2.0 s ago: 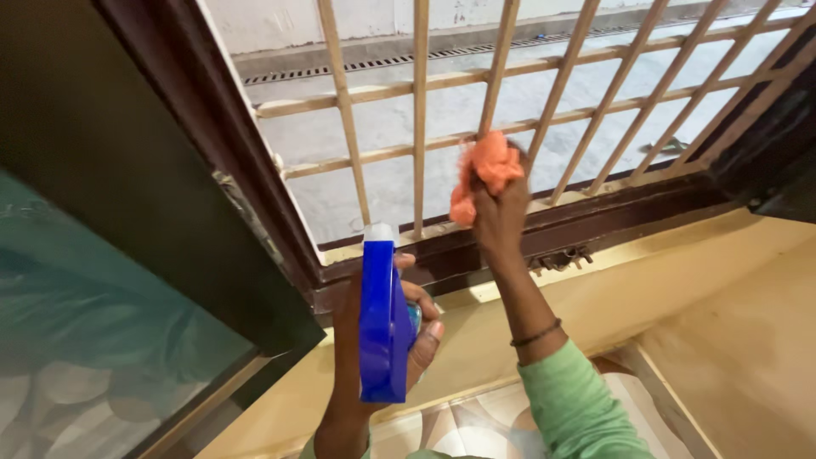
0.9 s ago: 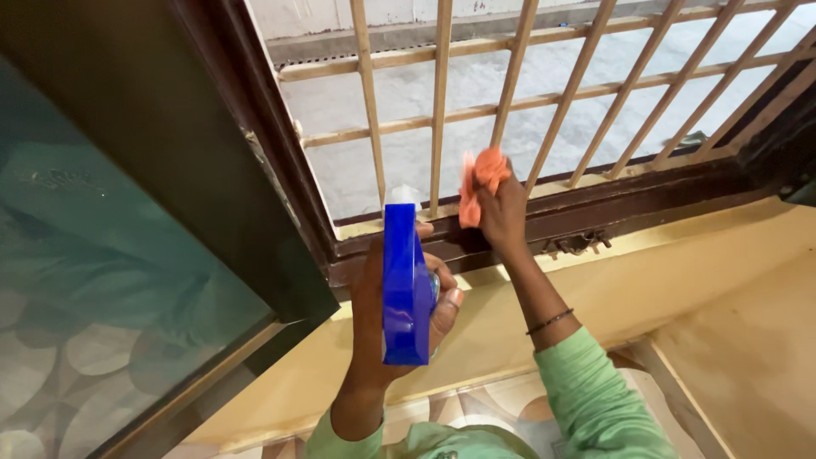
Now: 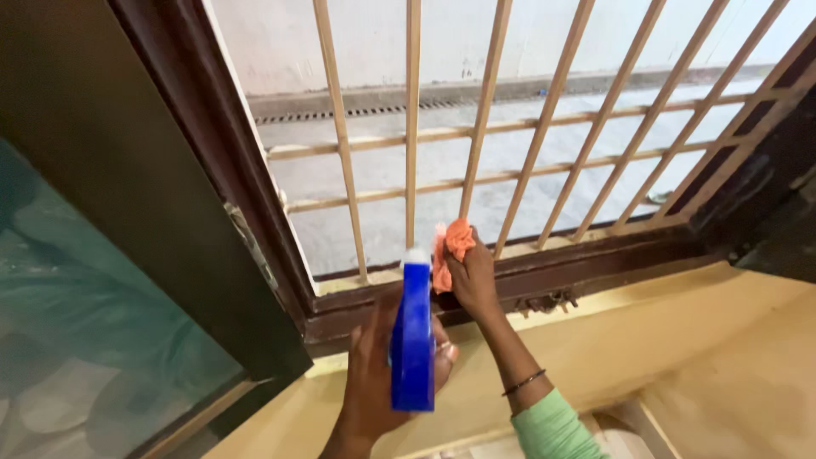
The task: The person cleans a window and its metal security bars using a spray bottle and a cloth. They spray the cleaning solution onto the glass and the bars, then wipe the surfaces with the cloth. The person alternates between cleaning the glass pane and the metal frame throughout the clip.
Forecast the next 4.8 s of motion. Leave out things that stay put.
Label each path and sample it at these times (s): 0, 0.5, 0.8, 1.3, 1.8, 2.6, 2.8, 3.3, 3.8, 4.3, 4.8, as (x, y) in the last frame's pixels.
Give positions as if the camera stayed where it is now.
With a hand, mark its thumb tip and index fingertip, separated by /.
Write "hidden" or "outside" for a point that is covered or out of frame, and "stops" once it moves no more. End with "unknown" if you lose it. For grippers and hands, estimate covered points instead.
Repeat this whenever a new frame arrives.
blue spray bottle: (413, 334) (391, 376) (358, 372) (364, 365) (359, 371) (347, 381) (339, 381) (333, 383) (336, 385) (355, 374) (368, 366)
orange cloth: (453, 247) (465, 267) (436, 221) (408, 237) (412, 270) (370, 229) (370, 258) (372, 257) (381, 259) (446, 247) (421, 242)
left hand: (456, 354)/(420, 284) (424, 358)/(402, 317) (407, 360)/(371, 316) (376, 337)/(365, 309) (397, 361)/(364, 309) (386, 369)/(355, 320) (381, 365)/(349, 320) (378, 373)/(347, 324) (380, 373)/(343, 326) (394, 357)/(357, 317) (406, 349)/(371, 312)
right hand: (448, 251)/(451, 243) (451, 262)/(468, 239) (425, 225)/(427, 217) (403, 240)/(406, 225) (396, 271)/(409, 248) (371, 244)/(367, 231) (365, 268)/(363, 252) (367, 267)/(366, 248) (376, 264)/(381, 242) (417, 246)/(422, 214) (423, 241)/(427, 216)

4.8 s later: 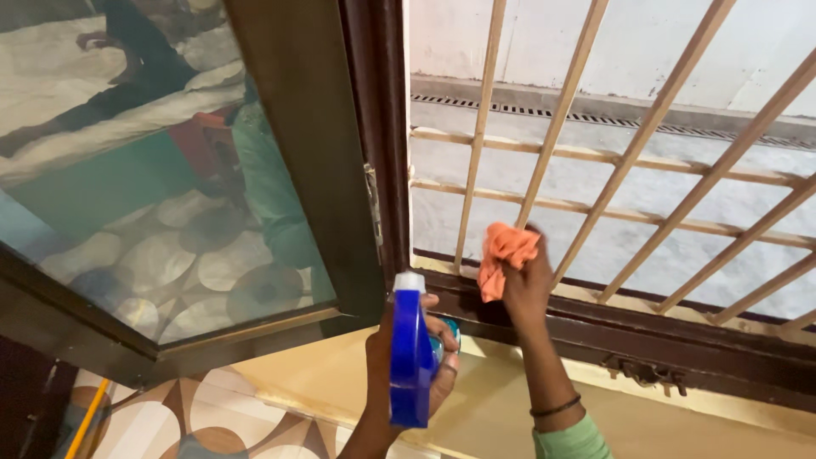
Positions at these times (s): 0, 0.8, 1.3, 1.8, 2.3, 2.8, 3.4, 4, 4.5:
blue spray bottle: (412, 352) (414, 349) (405, 364) (392, 368) (426, 367) (511, 365) (523, 365) (613, 370) (624, 377)
orange cloth: (506, 254) (492, 285) (546, 257) (532, 268) (634, 267) (567, 275) (656, 246) (728, 270) (663, 276)
left hand: (453, 353)/(432, 303) (458, 349)/(435, 295) (448, 358)/(424, 309) (442, 359)/(413, 311) (472, 359)/(445, 316) (552, 375)/(524, 311) (560, 370)/(533, 306) (646, 377)/(632, 318) (657, 388)/(637, 320)
right hand: (509, 254)/(522, 230) (503, 297)/(522, 253) (543, 263)/(559, 243) (530, 281)/(546, 257) (586, 272)/(616, 258) (567, 290)/(588, 263) (645, 256)/(663, 238) (710, 265)/(721, 258) (663, 292)/(674, 267)

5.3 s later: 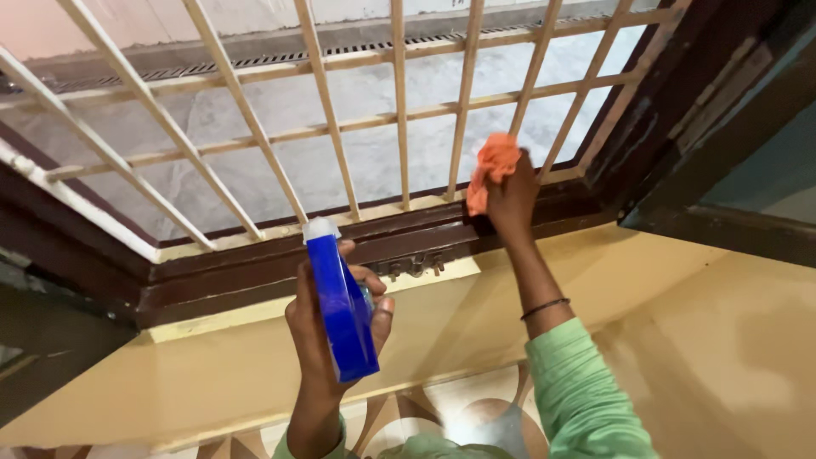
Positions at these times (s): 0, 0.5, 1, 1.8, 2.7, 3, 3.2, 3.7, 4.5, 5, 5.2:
blue spray bottle: (340, 302) (357, 305) (354, 304) (267, 334) (273, 329) (281, 323) (262, 339) outside outside outside outside
orange cloth: (493, 166) (494, 167) (490, 170) (408, 176) (366, 164) (365, 194) (369, 213) (240, 272) (151, 275) (79, 351) (103, 289)
dark-framed glass window panel: (32, 338) (32, 338) (32, 338) (32, 338) (32, 338) (32, 338) (32, 338) (32, 338) outside outside outside
left hand: (384, 294)/(310, 252) (393, 301)/(350, 248) (391, 299)/(343, 245) (308, 310)/(262, 274) (311, 309)/(264, 273) (317, 305)/(269, 270) (255, 311)/(262, 279) outside outside outside outside
right hand: (490, 166)/(496, 156) (492, 173)/(495, 156) (488, 182)/(512, 155) (408, 178)/(416, 154) (364, 173)/(370, 139) (364, 204)/(376, 173) (367, 223)/(384, 186) (219, 265)/(263, 240) (128, 313)/(145, 268) (75, 376)/(45, 368) (81, 316)/(88, 288)

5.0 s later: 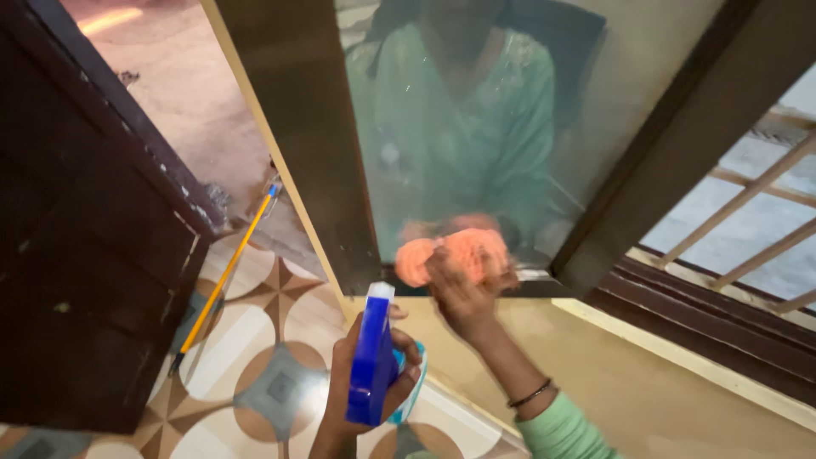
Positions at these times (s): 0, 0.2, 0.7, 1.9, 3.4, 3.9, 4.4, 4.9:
blue spray bottle: (377, 358) (386, 364) (389, 365) (349, 353) (321, 318) (326, 312) (332, 311) (344, 310)
orange cloth: (453, 258) (539, 229) (486, 235) (543, 243) (548, 218) (570, 222) (489, 252) (440, 242)
dark-framed glass window panel: (485, 134) (459, 131) (443, 141) (518, 148) (506, 154) (485, 147) (484, 156) (482, 164)
left hand: (415, 366)/(402, 315) (425, 372)/(410, 319) (428, 371)/(409, 319) (393, 362)/(385, 309) (340, 334)/(354, 285) (346, 327)/(353, 304) (352, 325)/(356, 298) (363, 325)/(363, 291)
right hand: (436, 273)/(429, 255) (509, 239)/(525, 221) (459, 248)/(462, 232) (504, 237)/(540, 208) (518, 227)/(579, 211) (556, 226)/(591, 215) (475, 245)/(500, 230) (419, 253)/(424, 242)

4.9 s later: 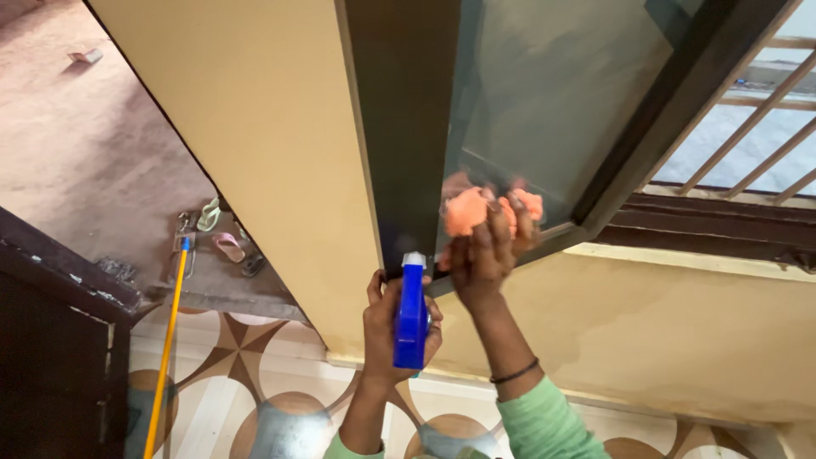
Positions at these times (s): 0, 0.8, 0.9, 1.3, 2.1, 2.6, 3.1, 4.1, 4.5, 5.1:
blue spray bottle: (412, 314) (427, 321) (431, 323) (424, 324) (399, 326) (393, 331) (399, 330) (400, 324) (405, 324) (429, 318)
orange cloth: (488, 214) (601, 186) (619, 161) (496, 214) (564, 204) (568, 108) (525, 212) (517, 200) (607, 140) (521, 193)
dark-framed glass window panel: (542, 121) (566, 104) (580, 102) (554, 109) (523, 117) (516, 103) (512, 127) (521, 154) (529, 143) (550, 115)
left hand: (434, 321)/(427, 287) (452, 323)/(443, 295) (452, 321)/(447, 293) (446, 323)/(442, 294) (420, 332)/(415, 296) (410, 336)/(409, 298) (417, 333)/(413, 296) (418, 331)/(415, 290) (421, 326)/(413, 291) (450, 321)/(437, 287)
right hand: (467, 232)/(474, 218) (586, 203)/(610, 180) (598, 186)/(628, 155) (466, 238)/(471, 232) (540, 211)/(584, 191) (514, 148)/(550, 114) (485, 235)/(518, 196) (476, 227)/(510, 189) (567, 174)/(606, 129) (487, 229)/(490, 206)

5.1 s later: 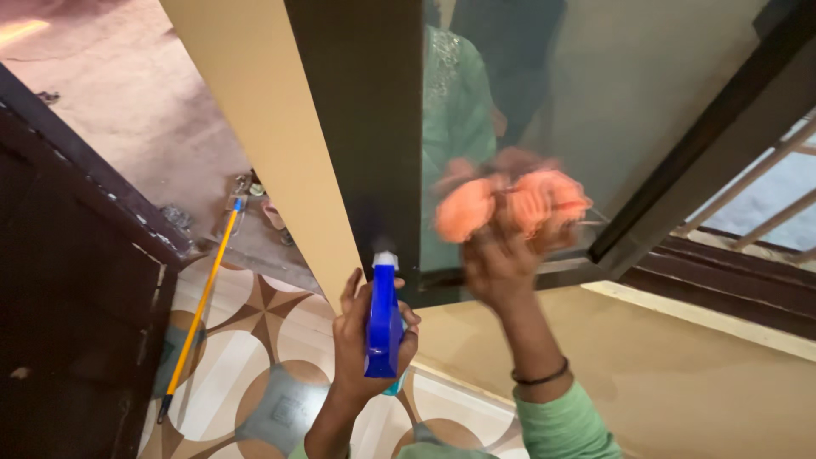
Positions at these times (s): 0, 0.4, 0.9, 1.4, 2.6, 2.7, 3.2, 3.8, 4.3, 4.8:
orange cloth: (510, 207) (527, 232) (644, 144) (559, 153) (494, 232) (454, 241) (540, 252) (552, 260) (447, 285) (565, 267)
dark-framed glass window panel: (548, 128) (544, 125) (540, 125) (542, 133) (515, 134) (512, 135) (536, 107) (538, 97) (546, 84) (547, 104)
left hand: (408, 325)/(398, 289) (409, 319)/(402, 288) (406, 310)/(398, 287) (406, 309)/(393, 280) (408, 304)/(391, 276) (406, 307)/(389, 277) (409, 317)/(393, 286) stops
right hand: (470, 239)/(476, 216) (471, 250)/(507, 217) (586, 178)/(650, 134) (508, 180)/(554, 140) (462, 257)/(486, 225) (428, 270)/(435, 250) (508, 262)/(545, 245) (526, 274)/(538, 269) (417, 309)/(427, 299) (534, 280)/(553, 268)

